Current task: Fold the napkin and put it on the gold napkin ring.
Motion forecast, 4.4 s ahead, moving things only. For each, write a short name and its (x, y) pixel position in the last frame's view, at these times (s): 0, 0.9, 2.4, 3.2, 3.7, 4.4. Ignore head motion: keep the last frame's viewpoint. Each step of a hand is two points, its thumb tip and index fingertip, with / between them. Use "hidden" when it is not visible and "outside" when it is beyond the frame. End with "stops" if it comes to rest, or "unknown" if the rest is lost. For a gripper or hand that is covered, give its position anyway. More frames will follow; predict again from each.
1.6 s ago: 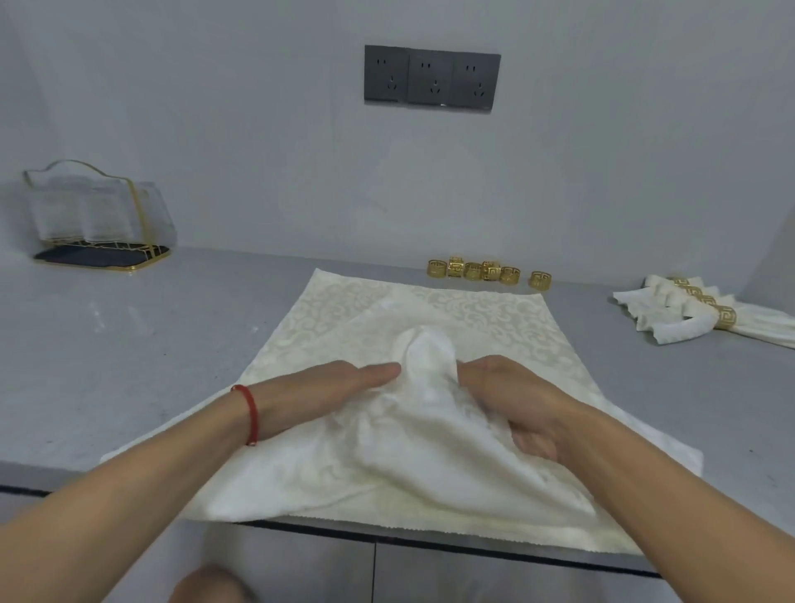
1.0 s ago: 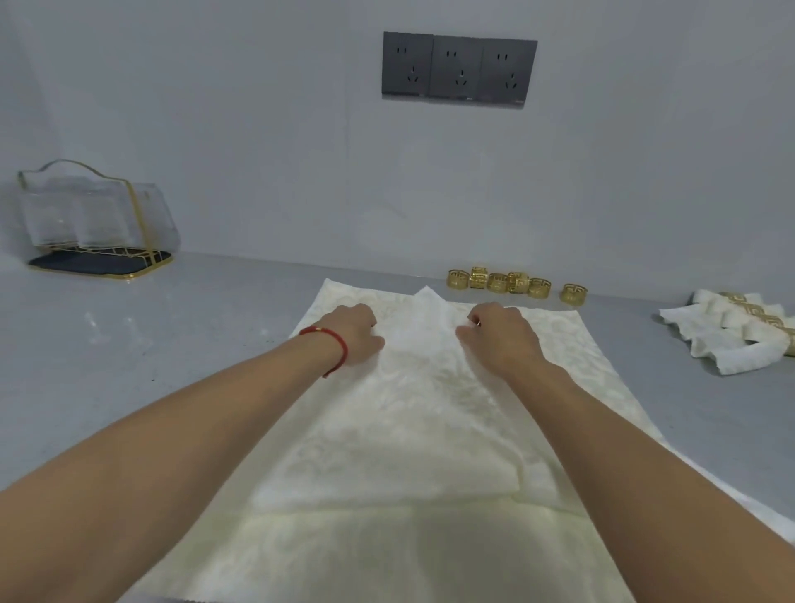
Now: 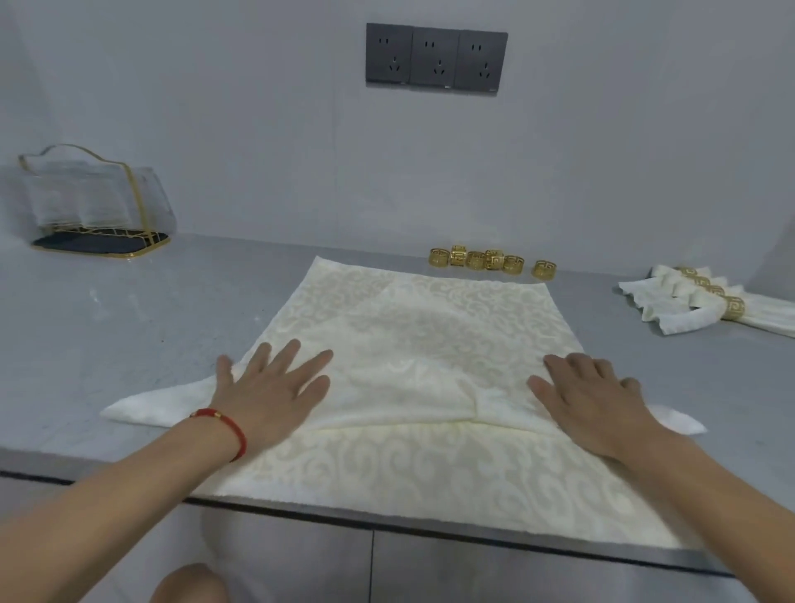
cream patterned cloth napkin: (410, 373) (402, 377) (399, 391) (419, 393) stops
left hand: (322, 376)/(329, 345) (375, 315)/(363, 325) (407, 317)/(414, 301) (393, 295)/(400, 293) (390, 293)/(407, 297) (391, 292)/(406, 296)
right hand: (538, 378)/(547, 371) (436, 319)/(440, 320) (416, 288)/(412, 289) (432, 296)/(416, 290) (437, 297)/(417, 298) (434, 303)/(425, 302)

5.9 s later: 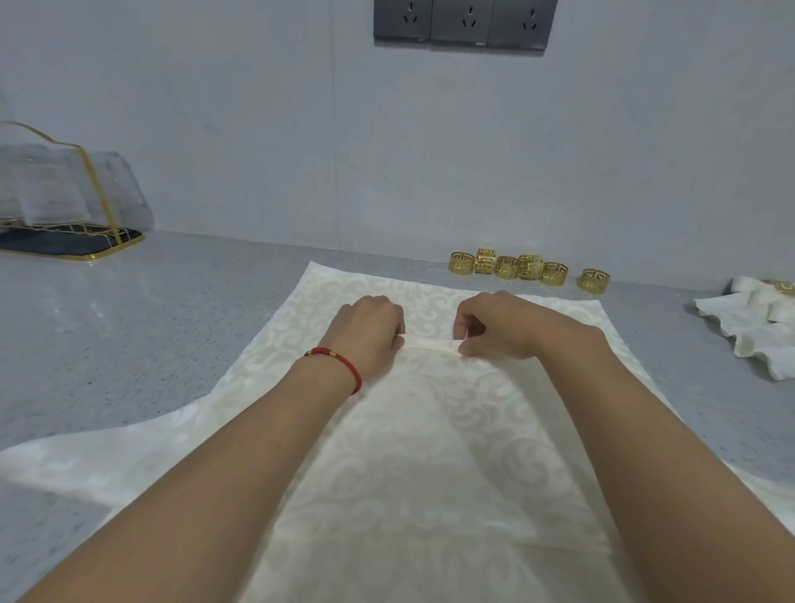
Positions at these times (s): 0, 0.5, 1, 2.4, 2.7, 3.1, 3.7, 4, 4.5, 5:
cream patterned cloth napkin: (425, 441) (436, 435) (437, 432) (437, 417) (443, 404) (441, 404) (446, 392) (444, 398) (444, 407) (450, 422)
left hand: (394, 328)/(396, 332) (388, 338)/(409, 344) (387, 334)/(394, 339) (378, 354)/(385, 345) (362, 345)/(388, 349) (379, 356)/(384, 357) (384, 357)/(395, 355) (379, 362)/(390, 361) (384, 390)/(394, 379) (351, 408)/(382, 417)
right hand: (461, 345)/(459, 337) (482, 342)/(462, 340) (478, 347)/(477, 349) (493, 367)/(483, 367) (511, 367)/(494, 362) (497, 368)/(487, 362) (502, 368)/(497, 363) (506, 386)/(509, 377) (504, 402)/(496, 390) (547, 438)/(517, 424)

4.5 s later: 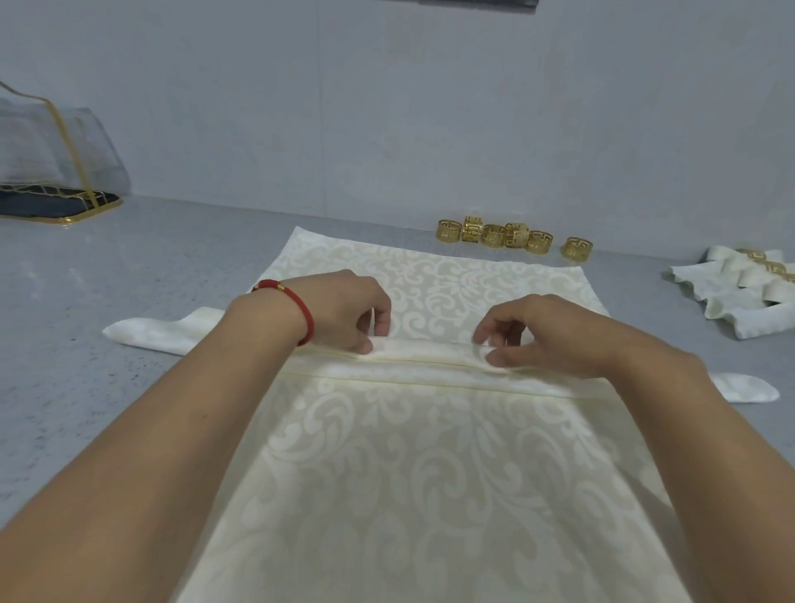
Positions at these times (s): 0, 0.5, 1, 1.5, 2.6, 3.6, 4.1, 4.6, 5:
cream patterned cloth napkin: (429, 362) (434, 374) (428, 381) (393, 377) (465, 381) (477, 400) (447, 401) (448, 405) (453, 398)
left hand: (370, 346)/(380, 336) (337, 362)/(368, 369) (353, 371)/(383, 377) (369, 354)/(375, 350) (419, 377)/(409, 373) (429, 382)/(402, 373) (429, 385)/(403, 374) (467, 387)/(440, 370) (444, 393)/(438, 367)
right hand: (486, 357)/(479, 346) (525, 389)/(498, 376) (492, 370)/(496, 380) (399, 346)/(419, 305) (412, 353)/(412, 325) (515, 361)/(508, 387) (475, 393)/(491, 383) (468, 399)/(492, 380) (474, 418)/(465, 379)

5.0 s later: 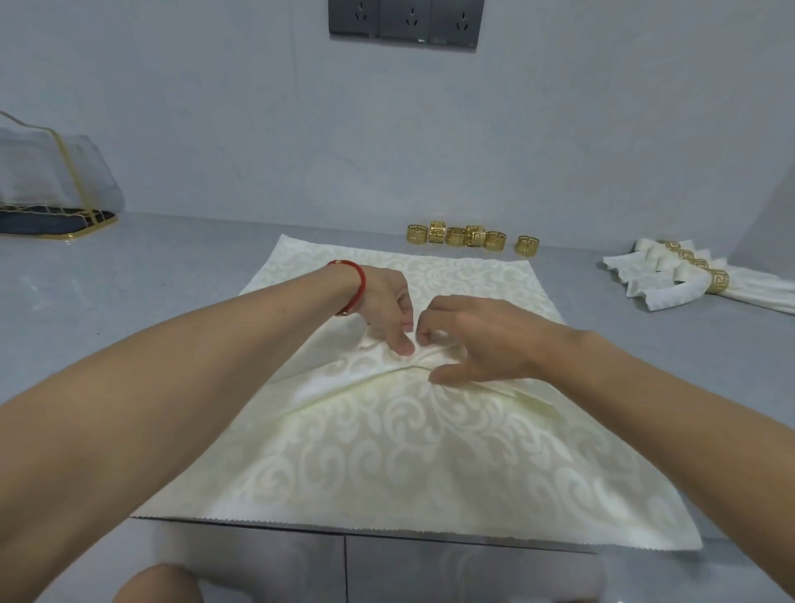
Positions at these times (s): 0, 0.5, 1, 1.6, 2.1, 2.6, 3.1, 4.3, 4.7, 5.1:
cream patterned cloth napkin: (416, 361) (427, 346) (424, 343) (418, 312) (411, 286) (408, 284) (410, 266) (432, 270) (431, 275) (442, 283)
gold napkin ring: (527, 245) (527, 245) (527, 245) (527, 245) (522, 243) (524, 247) (561, 282) (521, 291) (536, 283) (517, 299)
left hand: (409, 357)/(405, 339) (423, 350)/(409, 336) (416, 352)/(412, 333) (408, 315)/(405, 302) (396, 288)/(395, 281) (393, 283)/(388, 283) (383, 298)/(380, 289) (414, 286)/(410, 280) (408, 293)/(408, 287) (413, 295)/(417, 291)
right hand: (431, 373)/(424, 345) (435, 337)/(421, 333) (431, 338)/(421, 330) (480, 283)/(471, 278) (524, 255)/(520, 252) (525, 255)/(530, 254) (566, 278)/(558, 284) (518, 307)/(515, 277) (534, 301)/(534, 270) (516, 319)/(515, 288)

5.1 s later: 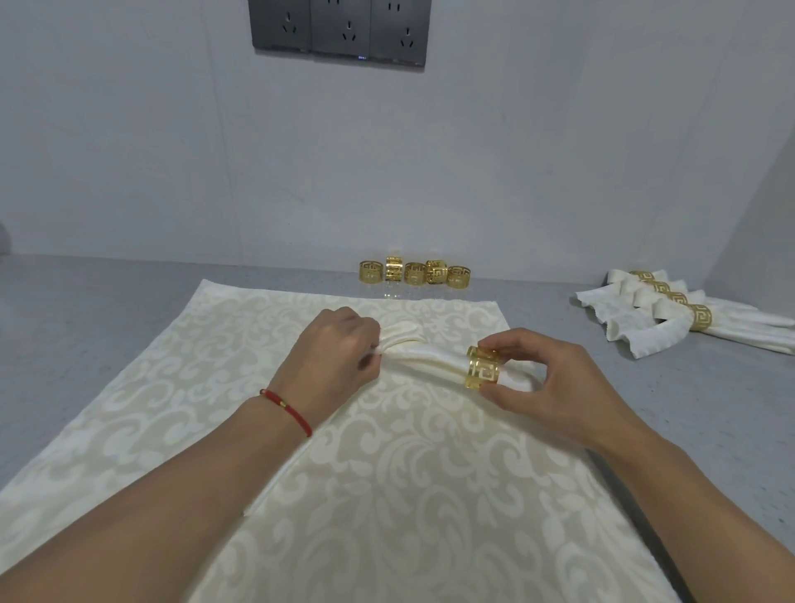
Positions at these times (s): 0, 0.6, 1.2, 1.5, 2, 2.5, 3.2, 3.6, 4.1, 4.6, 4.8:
cream patterned cloth napkin: (391, 342) (424, 341) (434, 337) (446, 347) (454, 355) (440, 369) (430, 369) (438, 378) (441, 379) (508, 354) (592, 372)
gold napkin ring: (483, 368) (460, 343) (468, 345) (480, 359) (481, 364) (463, 363) (447, 365) (459, 371) (455, 375) (527, 349) (611, 372)
left hand: (356, 357)/(359, 356) (389, 353)/(391, 358) (393, 343)/(397, 353) (408, 340)/(407, 360) (409, 344)/(412, 362) (474, 382)/(475, 333) (450, 380)/(445, 332) (430, 391)/(438, 343) (445, 383)/(447, 352) (479, 347)/(479, 339) (551, 368)/(546, 368)
right hand: (483, 390)/(480, 350) (458, 345)/(490, 333) (478, 350)/(466, 351) (477, 365)/(464, 366) (479, 367)/(464, 375) (464, 367)/(464, 366) (475, 355)/(467, 338) (481, 343)/(485, 347) (480, 386)/(474, 343) (544, 360)/(536, 350) (647, 352)/(668, 381)

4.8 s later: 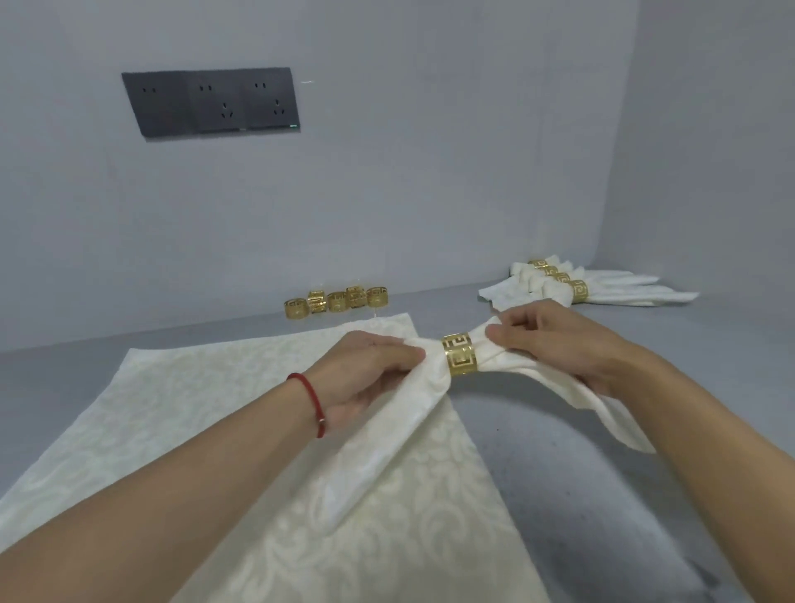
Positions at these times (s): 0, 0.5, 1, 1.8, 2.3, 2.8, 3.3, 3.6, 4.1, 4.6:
cream patterned cloth napkin: (450, 358) (594, 320) (589, 306) stops
gold napkin ring: (458, 354) (608, 312) (597, 301) stops
cream patterned cloth napkin: (292, 466) (292, 466) (292, 466) (292, 466) (280, 458) (293, 446) (328, 474) (291, 488) (302, 457) (310, 474)
left hand: (421, 362)/(424, 362) (573, 308)/(569, 306) (570, 294)/(555, 292) (344, 409)/(369, 394) outside/(254, 599) (178, 527)/(194, 569) (155, 521)/(158, 559) (56, 581)/outside (159, 413)/(145, 433) (226, 426)/(242, 394)
right hand: (489, 332)/(503, 352) (636, 298)/(640, 292) (634, 310)/(638, 293) (401, 491)/(399, 464) (351, 592)/(357, 579) (406, 459)/(389, 434) outside/(401, 574) (298, 551)/(319, 560) (317, 349)/(336, 353) (274, 428)/(280, 398)

